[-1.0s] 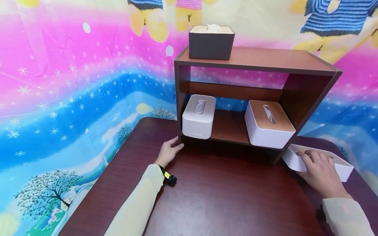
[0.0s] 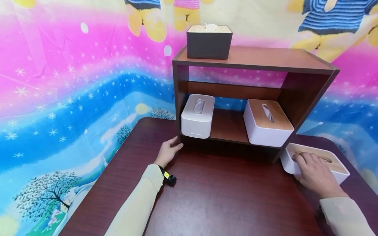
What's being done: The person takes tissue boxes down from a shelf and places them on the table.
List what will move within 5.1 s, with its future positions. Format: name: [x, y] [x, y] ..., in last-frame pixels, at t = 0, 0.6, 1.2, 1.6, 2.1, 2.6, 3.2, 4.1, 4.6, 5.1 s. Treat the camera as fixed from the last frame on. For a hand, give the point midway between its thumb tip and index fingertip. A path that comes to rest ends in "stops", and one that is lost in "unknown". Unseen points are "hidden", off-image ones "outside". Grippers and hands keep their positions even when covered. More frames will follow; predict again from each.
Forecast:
white rectangular tissue box with light wooden lid and yellow tissue pack: [315, 161] [313, 162] [312, 161] [312, 162] [305, 164] stops
right hand: [299, 167] [295, 169] [291, 167] [295, 169] [296, 168] [295, 159] [294, 143] [282, 118] [276, 104] [265, 92]

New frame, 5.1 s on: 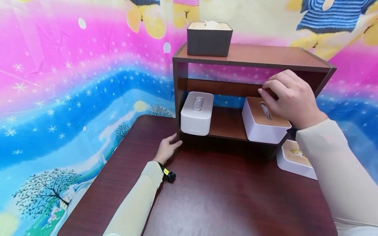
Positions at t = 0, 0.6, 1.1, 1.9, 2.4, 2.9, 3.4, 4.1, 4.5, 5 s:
black tissue box with wooden lid: [210, 39] [210, 39] [210, 39] [210, 39] [210, 40] [211, 41] [214, 42] [217, 44] stops
right hand: [265, 89] [248, 68] [233, 54] [225, 43] [225, 47] [228, 47] [231, 45] [233, 44] [235, 44] [236, 47]

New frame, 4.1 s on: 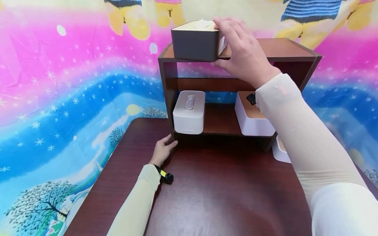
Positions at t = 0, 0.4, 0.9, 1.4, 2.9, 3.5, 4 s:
black tissue box with wooden lid: [200, 41] [200, 41] [200, 41] [203, 40] [240, 44] [257, 43] [272, 45]
right hand: [215, 40] [217, 41] [219, 43] [219, 46] [230, 57] [238, 55] [250, 60]

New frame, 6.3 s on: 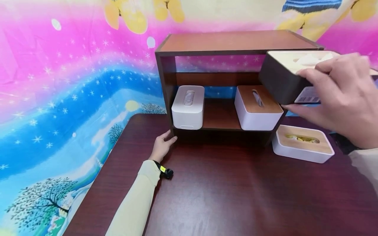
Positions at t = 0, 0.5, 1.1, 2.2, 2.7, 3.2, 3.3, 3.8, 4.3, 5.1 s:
black tissue box with wooden lid: [313, 77] [319, 82] [328, 91] [327, 108] [329, 118] [330, 127] [330, 128] [328, 136] [326, 143] [322, 154]
right hand: [299, 90] [299, 99] [308, 105] [313, 123] [315, 133] [315, 142] [314, 144] [310, 152] [309, 158] [309, 169]

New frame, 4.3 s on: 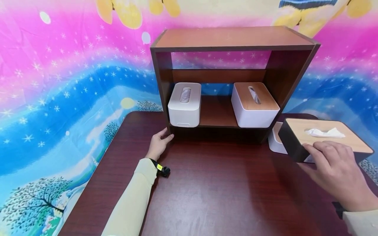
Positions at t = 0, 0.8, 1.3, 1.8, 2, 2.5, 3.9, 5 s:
black tissue box with wooden lid: [324, 140] [319, 151] [320, 154] [319, 159] [317, 161] [315, 164] [311, 170] [311, 172]
right hand: [306, 155] [306, 166] [307, 169] [307, 171] [306, 172] [305, 176] [299, 181] [296, 184]

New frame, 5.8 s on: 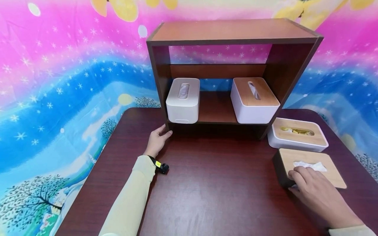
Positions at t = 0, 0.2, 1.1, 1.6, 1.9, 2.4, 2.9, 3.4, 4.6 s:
right hand: [293, 182] [292, 184] [292, 186] [296, 184] [297, 176] [295, 158] [291, 135] [286, 114] [290, 98]

